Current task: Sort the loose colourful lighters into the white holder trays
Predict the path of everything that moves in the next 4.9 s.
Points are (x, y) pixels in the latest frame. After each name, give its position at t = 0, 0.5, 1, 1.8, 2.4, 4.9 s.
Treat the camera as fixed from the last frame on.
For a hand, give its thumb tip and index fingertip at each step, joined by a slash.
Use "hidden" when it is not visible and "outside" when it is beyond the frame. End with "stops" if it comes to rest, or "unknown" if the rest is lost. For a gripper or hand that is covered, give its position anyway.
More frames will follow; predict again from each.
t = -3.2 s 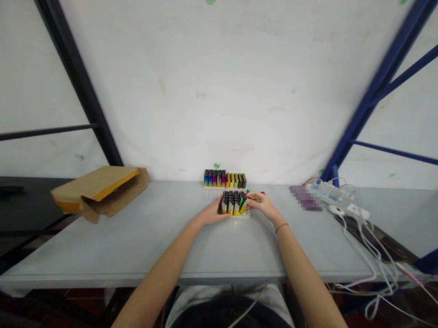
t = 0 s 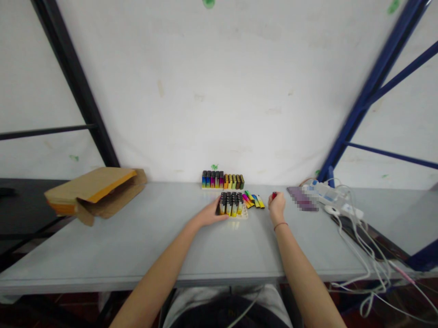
red and yellow lighter: hidden (274, 197) (268, 193) (242, 207) stops
grey and yellow lighter: (260, 201) (260, 201) (260, 201) (259, 200) (259, 200) (273, 196)

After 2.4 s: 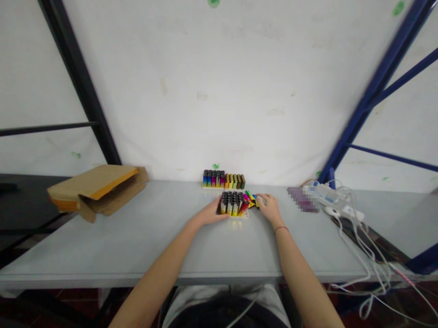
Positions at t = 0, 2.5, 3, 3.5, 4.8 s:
grey and yellow lighter: (259, 200) (273, 196) (271, 196) (270, 197) (244, 195)
right hand: (258, 197)/(255, 196) (276, 192)/(271, 200) (274, 191)/(271, 201) (270, 189)/(266, 198) (249, 197)/(244, 190)

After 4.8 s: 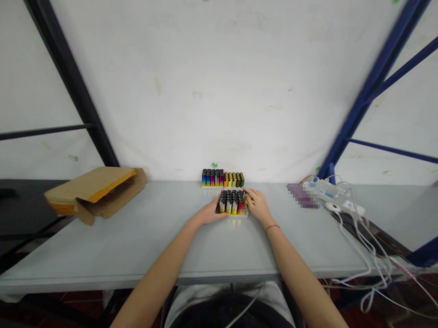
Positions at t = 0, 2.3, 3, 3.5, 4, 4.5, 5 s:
blue and yellow lighter: hidden hidden hidden (258, 191) (246, 195) stops
left hand: (229, 215)/(227, 192) (229, 216)/(227, 192) (230, 218)/(227, 192) (228, 206)/(225, 192) (229, 205)/(226, 192) (230, 212)/(227, 192) (230, 212)/(225, 193)

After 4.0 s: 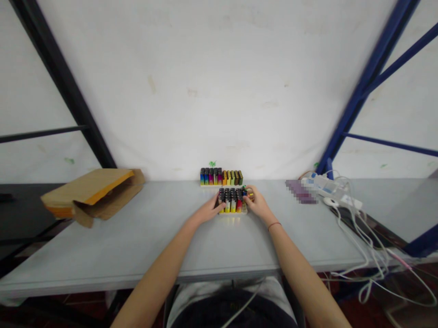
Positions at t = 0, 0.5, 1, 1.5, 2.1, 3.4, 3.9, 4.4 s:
green and yellow lighter: (248, 191) (248, 191) (254, 196) (259, 191) (264, 194) (267, 192) (269, 192) hidden
left hand: (227, 203)/(225, 190) (229, 210)/(225, 190) stops
right hand: (244, 198)/(242, 190) (249, 196)/(244, 192) (257, 197)/(254, 196) (258, 195)/(257, 193) (263, 184)/(262, 189) (269, 186)/(267, 195) (272, 186)/(269, 195) unknown

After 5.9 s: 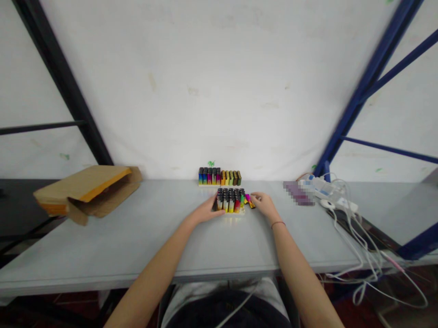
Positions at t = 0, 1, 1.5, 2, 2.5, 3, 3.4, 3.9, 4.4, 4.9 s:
magenta and yellow lighter: (249, 200) (256, 191) (262, 193) (264, 194) (267, 194) (266, 194) (264, 188) (244, 199) stops
right hand: (251, 196)/(249, 197) (253, 188)/(252, 194) (265, 184)/(259, 196) (267, 187)/(263, 197) (269, 188)/(266, 197) (267, 189)/(265, 197) (262, 182)/(260, 188) (247, 196)/(247, 192) (247, 196)/(245, 196) (248, 201)/(250, 204)

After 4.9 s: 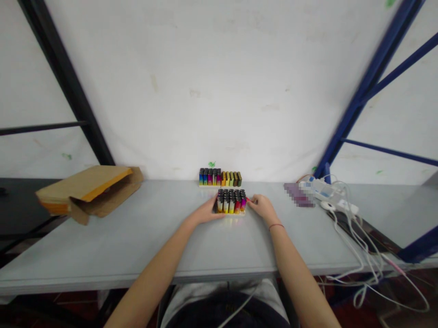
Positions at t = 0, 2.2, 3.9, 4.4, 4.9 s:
right hand: (248, 202)/(250, 205) (249, 190)/(247, 200) unknown

